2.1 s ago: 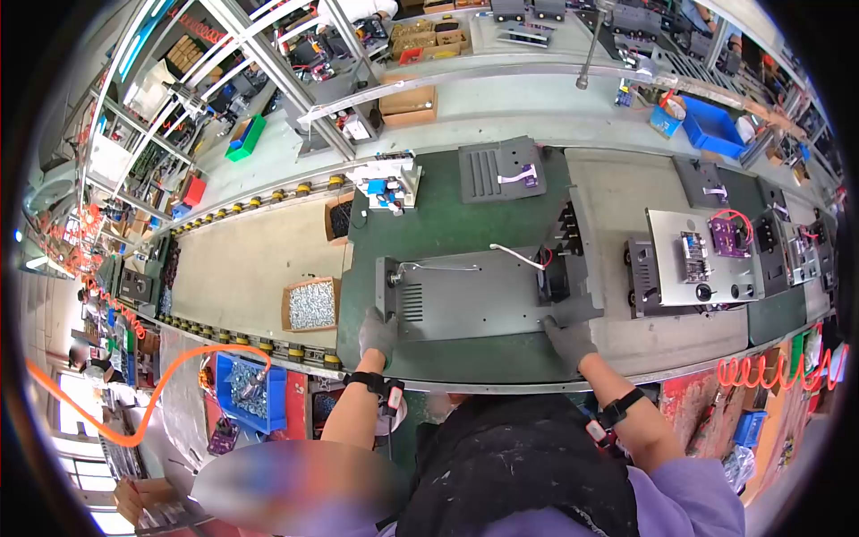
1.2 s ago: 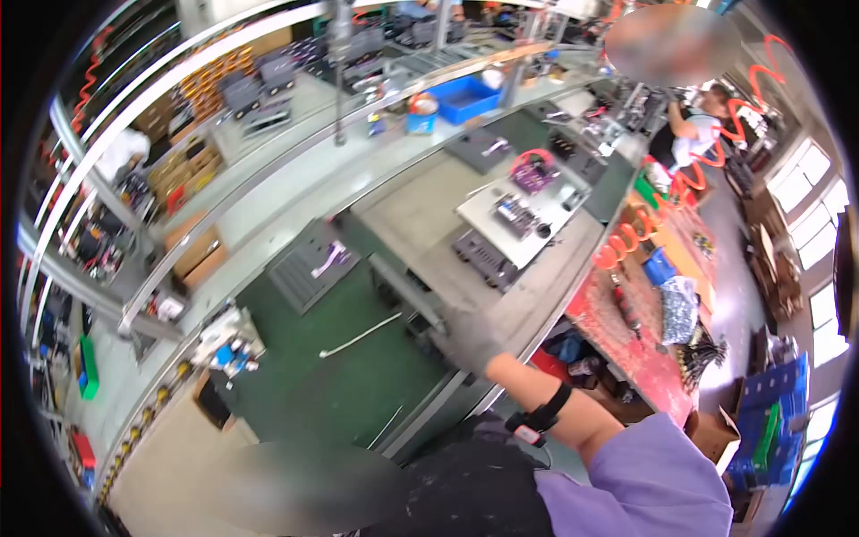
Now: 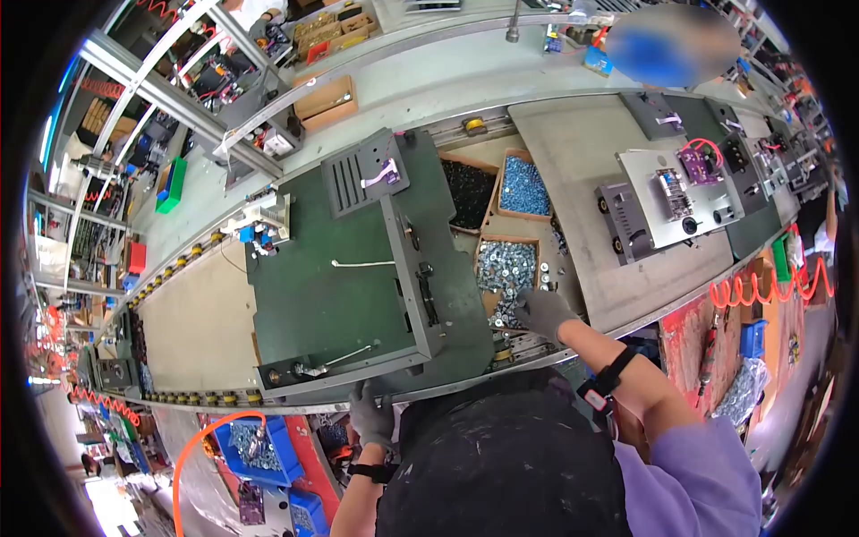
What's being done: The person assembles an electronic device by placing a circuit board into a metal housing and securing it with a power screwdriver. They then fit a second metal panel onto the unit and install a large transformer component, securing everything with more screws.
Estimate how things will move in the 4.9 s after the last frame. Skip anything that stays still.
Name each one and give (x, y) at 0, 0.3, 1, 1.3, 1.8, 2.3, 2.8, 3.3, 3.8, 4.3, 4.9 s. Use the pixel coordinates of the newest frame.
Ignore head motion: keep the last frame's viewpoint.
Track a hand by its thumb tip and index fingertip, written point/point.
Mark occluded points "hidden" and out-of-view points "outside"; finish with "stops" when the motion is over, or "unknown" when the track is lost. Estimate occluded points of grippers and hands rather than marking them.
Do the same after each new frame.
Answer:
red pneumatic screwdriver: (706, 360) (706, 360) (706, 360) (706, 360) (706, 360) (706, 360) (706, 360) (706, 360) (710, 347) (648, 362) (453, 376)
green conveyor pallet: (360, 275) (349, 282) (346, 292) (339, 293) (316, 301) (322, 283) (434, 255) stops
small brass screw: hidden hidden hidden hidden hidden hidden hidden (607, 356) (557, 334) (477, 297) (399, 305)
left hand: (388, 397)/(369, 381) (400, 403)/(378, 380) (391, 416)/(370, 381) (381, 418)/(364, 384) (358, 417)/(343, 388) (366, 418)/(347, 385) (475, 395)/(481, 383) (616, 329)/(625, 342) (639, 326)/(634, 339) (474, 287)/(482, 297) (393, 286)/(402, 301)
right hand: (515, 311)/(522, 303) (503, 305)/(492, 288) (459, 314)/(455, 302) (414, 344)/(414, 332) (447, 326)/(444, 321) (464, 308)/(463, 302) (497, 354)/(494, 336) (700, 362)/(698, 346) (700, 373)/(697, 356) (638, 372)/(652, 341) (433, 404)/(464, 354)

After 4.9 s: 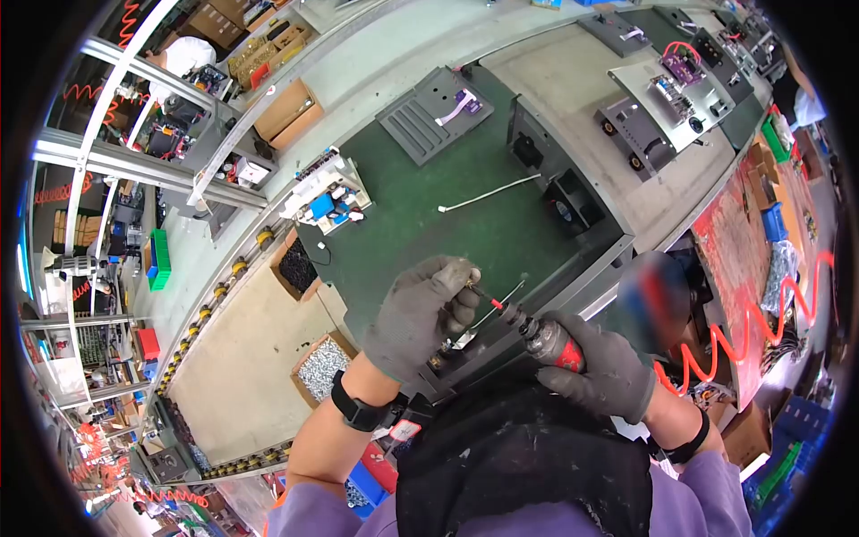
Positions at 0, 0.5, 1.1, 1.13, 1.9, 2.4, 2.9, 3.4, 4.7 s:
circuit board module with white frame and blue capacitors: (329, 197) (329, 192) (388, 198) (400, 199) (527, 232) (519, 243) (538, 244) (537, 248) (583, 248)
red pneumatic screwdriver: (550, 342) (597, 321) (653, 355) (653, 356) (628, 328) (628, 324) (625, 324) (627, 320) (629, 374)
small brass screw: (471, 286) (541, 242) (631, 286) (630, 288) (595, 278) (602, 284) hidden hidden hidden
left hand: (459, 265)/(471, 280) (312, 193)/(299, 176) (347, 156)/(371, 164) (361, 152)/(385, 166) (551, 169)/(549, 188) (522, 190)/(526, 201) (544, 178)/(536, 201) (540, 187)/(538, 206) (592, 278)/(592, 284)
right hand: (544, 380)/(553, 315) (590, 359)/(592, 313) (647, 386)/(647, 348) (641, 391)/(646, 346) (606, 365)/(629, 319) (607, 359)/(630, 313) (608, 360)/(632, 314) (613, 348)/(637, 309) (601, 409)/(624, 348)

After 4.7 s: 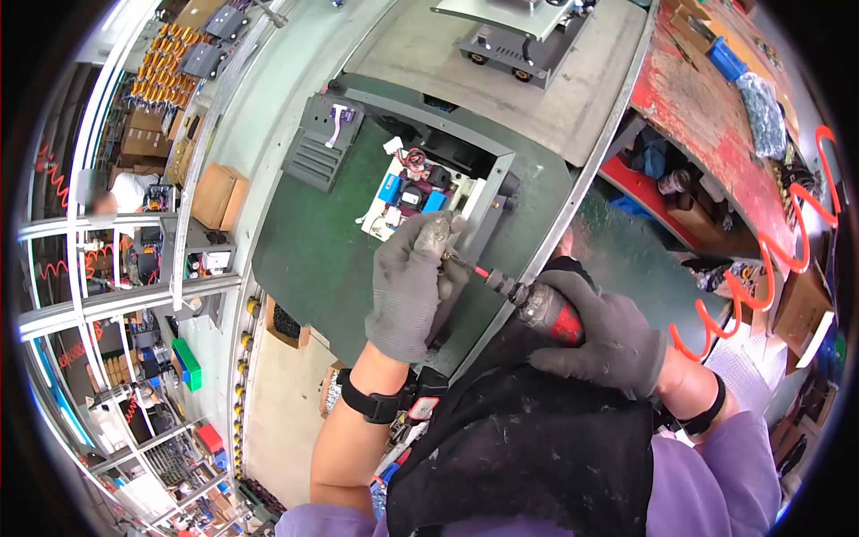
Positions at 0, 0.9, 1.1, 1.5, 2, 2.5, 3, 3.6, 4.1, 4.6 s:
dark gray L-shaped metal housing: (483, 215) (483, 215) (483, 215) (483, 215) (483, 215) (483, 215) (483, 215) (483, 215) (483, 215) (450, 260)
circuit board module with white frame and blue capacitors: (419, 196) (415, 206) (422, 208) (426, 206) (420, 202) (420, 202) (420, 202) (409, 206) (387, 290) (387, 290)
red pneumatic screwdriver: (548, 311) (549, 316) (540, 316) (536, 308) (531, 322) (523, 325) (563, 303) (533, 294) (563, 291) (613, 200)
green conveyor pallet: (389, 222) (389, 222) (389, 222) (389, 222) (389, 222) (389, 222) (389, 222) (389, 222) (389, 222) (387, 264)
small brass screw: (447, 254) (472, 272) (463, 273) stops
left hand: (440, 222)/(462, 225) (413, 265)/(415, 277) (437, 260)/(454, 276) (446, 263)/(462, 276) (413, 269)/(429, 261) (417, 264)/(437, 274) (350, 230)/(371, 229) (374, 219)/(362, 217) (409, 276)/(372, 244) (439, 349)/(398, 315)
right hand: (542, 362)/(548, 278) (549, 351)/(557, 297) (541, 353)/(549, 299) (537, 335)/(546, 292) (524, 358)/(533, 292) (512, 359)/(523, 297) (552, 348)/(559, 281) (535, 319)/(540, 277) (556, 322)/(568, 270) (607, 213)/(619, 186)

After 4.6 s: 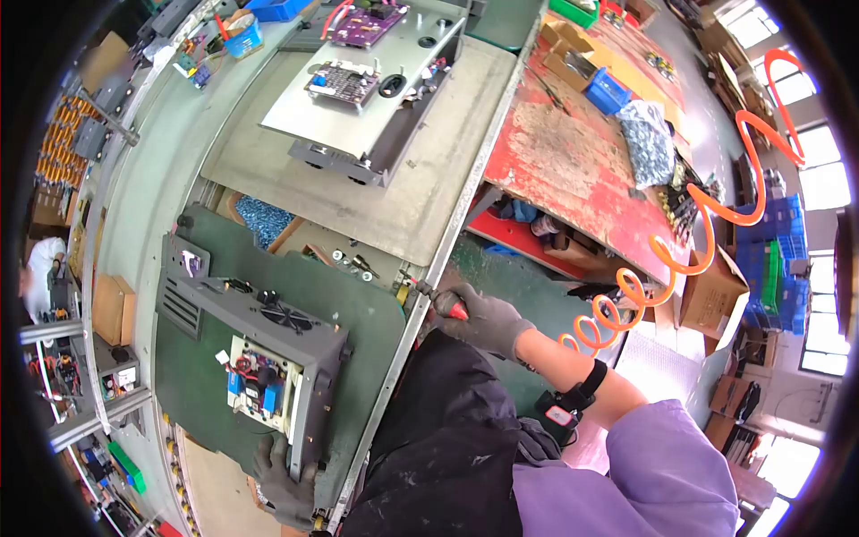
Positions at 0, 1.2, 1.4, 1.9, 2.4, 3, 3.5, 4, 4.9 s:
dark gray L-shaped metal housing: (311, 383) (308, 415) (308, 415) (308, 415) (308, 415) (308, 415) (308, 415) (305, 424) (306, 409)
circuit board module with white frame and blue capacitors: (260, 384) (260, 384) (260, 384) (260, 384) (260, 384) (260, 384) (260, 384) (260, 384) (287, 435)
red pneumatic screwdriver: (451, 306) (366, 247) (386, 260) (411, 303) (446, 395) (436, 431) (425, 439) (388, 413) (380, 404)
green conveyor pallet: (268, 369) (265, 388) stops
left hand: (319, 464)/(279, 441) (364, 376)/(343, 365) (333, 321)/(318, 314) (320, 316)/(331, 307) (359, 372)/(364, 366) (356, 413)/(361, 404) (343, 431)/(349, 416) (316, 453)/(297, 448) (320, 431)/(300, 427)
right hand: (444, 324)/(458, 287) (361, 257)/(362, 242) (371, 276)/(372, 251) (404, 319)/(386, 284) (443, 420)/(432, 381) (439, 458)/(428, 422) (427, 464)/(422, 434) (399, 447)/(393, 403) (385, 422)/(378, 389)

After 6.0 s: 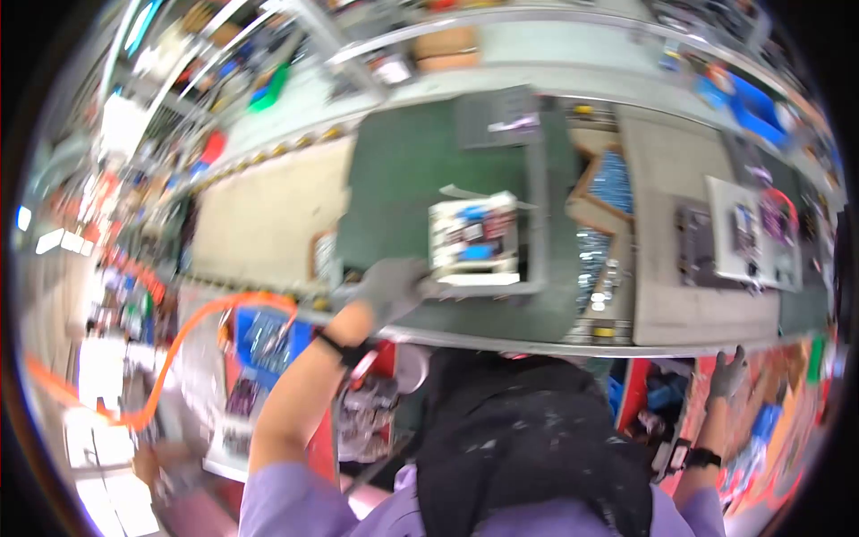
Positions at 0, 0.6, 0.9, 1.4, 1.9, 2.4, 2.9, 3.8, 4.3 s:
dark gray L-shaped metal housing: (490, 285) (559, 284) (580, 285) (569, 282) (562, 297) (506, 269) (425, 221) (441, 231) (441, 231)
circuit board module with white frame and blue capacitors: (475, 239) (526, 242) (534, 237) (526, 240) (524, 236) (501, 213) (401, 232) (420, 258) (420, 258)
silver metal panel with purple circuit boards: (239, 432) (239, 432) (239, 432) (239, 432) (239, 432) (239, 432) (239, 432) (239, 432) (221, 434)
green conveyor pallet: (454, 215) (470, 212) (482, 211) stops
left hand: (435, 286)/(430, 279) (510, 294)/(494, 276) (522, 293)/(509, 276) (521, 294)/(506, 278) (438, 308)/(441, 290) (384, 201)/(396, 188) (360, 267)/(356, 251) (327, 287)/(344, 281) (212, 466)/(211, 455)
right hand: (720, 357)/(738, 347) (265, 495)/(250, 474) outside/(204, 522) outside/(169, 489) (558, 112)/(550, 94) (644, 140)/(633, 174) (411, 313)/(408, 283) (403, 334)/(407, 310) (392, 319)/(390, 250)

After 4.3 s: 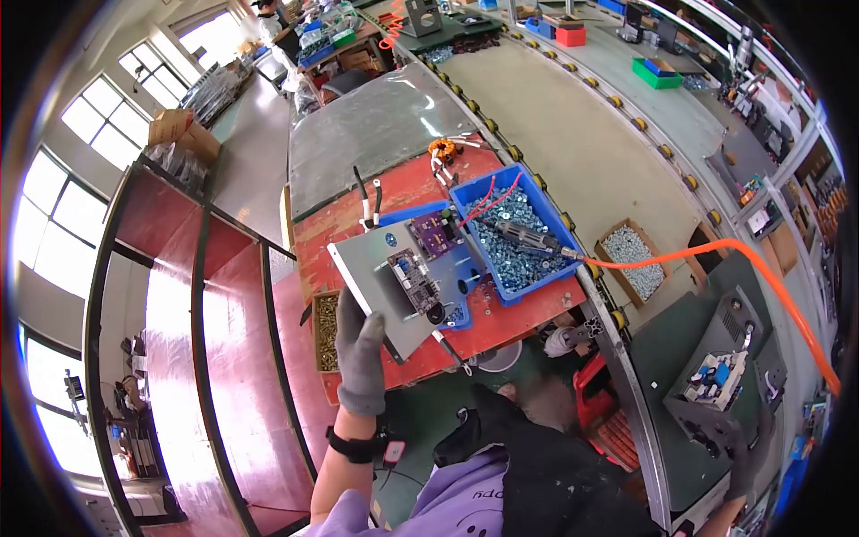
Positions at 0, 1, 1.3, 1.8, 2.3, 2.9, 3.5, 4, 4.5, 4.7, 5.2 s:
dark gray L-shaped metal housing: (711, 376) (711, 376) (711, 376) (711, 376) (711, 376) (711, 376) (711, 376) (711, 376) (673, 487) (673, 490) (679, 491)
silver metal panel with purple circuit boards: (409, 275) (550, 441) (680, 513) (809, 378) (786, 364) (738, 362) (740, 378) (731, 388) (755, 386) (754, 385) (754, 377)
left hand: (370, 313)/(374, 289) outside/(531, 409) unknown
right hand: (739, 438)/(764, 408) (640, 420)/(655, 360) (704, 503)/(729, 465) unknown

